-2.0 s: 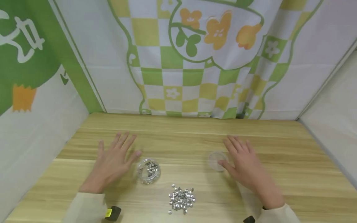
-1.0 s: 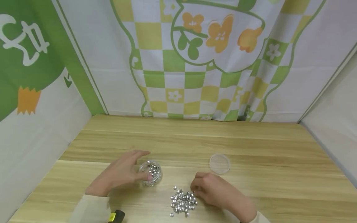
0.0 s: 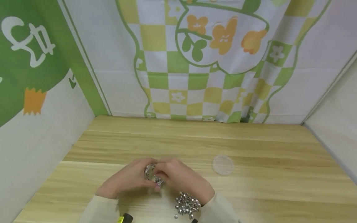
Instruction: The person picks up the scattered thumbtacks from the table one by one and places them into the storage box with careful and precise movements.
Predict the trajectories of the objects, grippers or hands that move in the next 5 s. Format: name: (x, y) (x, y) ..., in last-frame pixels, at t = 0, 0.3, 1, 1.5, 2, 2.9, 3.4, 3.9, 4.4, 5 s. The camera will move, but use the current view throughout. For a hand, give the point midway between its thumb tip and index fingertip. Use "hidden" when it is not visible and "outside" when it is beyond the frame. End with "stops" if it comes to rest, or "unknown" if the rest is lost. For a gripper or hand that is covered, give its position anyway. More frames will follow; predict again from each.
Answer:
silver thumbtack: (179, 189) (179, 189) (179, 189) (179, 189) (179, 188) (176, 180) (152, 172) hidden hidden hidden
right hand: (152, 173) (151, 172) (170, 173) (176, 183) (174, 188) (171, 178) (148, 170) (177, 176) (185, 171) (185, 158)

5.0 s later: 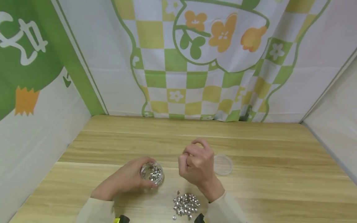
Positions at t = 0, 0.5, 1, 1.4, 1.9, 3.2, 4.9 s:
silver thumbtack: (178, 193) (178, 192) (177, 192) (156, 172) (158, 169) hidden hidden
right hand: (184, 158) (169, 182) (174, 191) (153, 172) (154, 168) (161, 170) (171, 177)

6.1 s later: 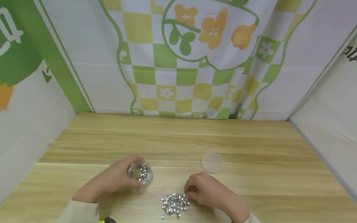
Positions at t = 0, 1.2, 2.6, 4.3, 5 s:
silver thumbtack: (186, 195) (137, 168) hidden hidden hidden
right hand: (179, 191) (135, 169) (144, 172) (158, 181) (160, 175)

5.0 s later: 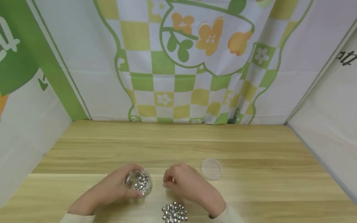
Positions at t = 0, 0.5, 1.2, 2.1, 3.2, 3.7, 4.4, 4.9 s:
silver thumbtack: (175, 204) (174, 205) (148, 183) hidden hidden hidden hidden hidden
silver thumbtack: hidden hidden hidden hidden (157, 184) (137, 174) hidden hidden
silver thumbtack: hidden hidden hidden hidden hidden hidden (176, 204) (160, 185)
right hand: (159, 184) (170, 202) (143, 182) unknown

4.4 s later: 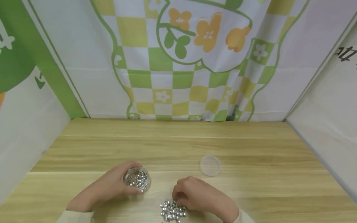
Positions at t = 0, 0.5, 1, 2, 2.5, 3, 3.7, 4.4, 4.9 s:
silver thumbtack: (175, 201) (158, 183) (133, 172) hidden hidden hidden hidden hidden hidden
silver thumbtack: hidden hidden hidden (179, 204) (135, 171) (143, 175) hidden hidden hidden
silver thumbtack: hidden hidden hidden hidden hidden hidden (183, 208) (142, 173) (140, 171)
right hand: (172, 198) (154, 182) (131, 172) (173, 201) (133, 172) (140, 175) (178, 204) (140, 174) (136, 170)

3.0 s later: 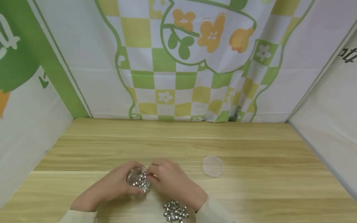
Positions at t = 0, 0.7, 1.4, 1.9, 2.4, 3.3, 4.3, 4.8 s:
silver thumbtack: hidden (187, 209) (146, 174) (143, 173) hidden hidden hidden hidden
silver thumbtack: hidden hidden hidden hidden (183, 207) (146, 178) hidden hidden
right hand: (143, 176) (182, 206) (143, 175) (140, 171) (176, 201) (142, 177) (174, 204) (182, 213)

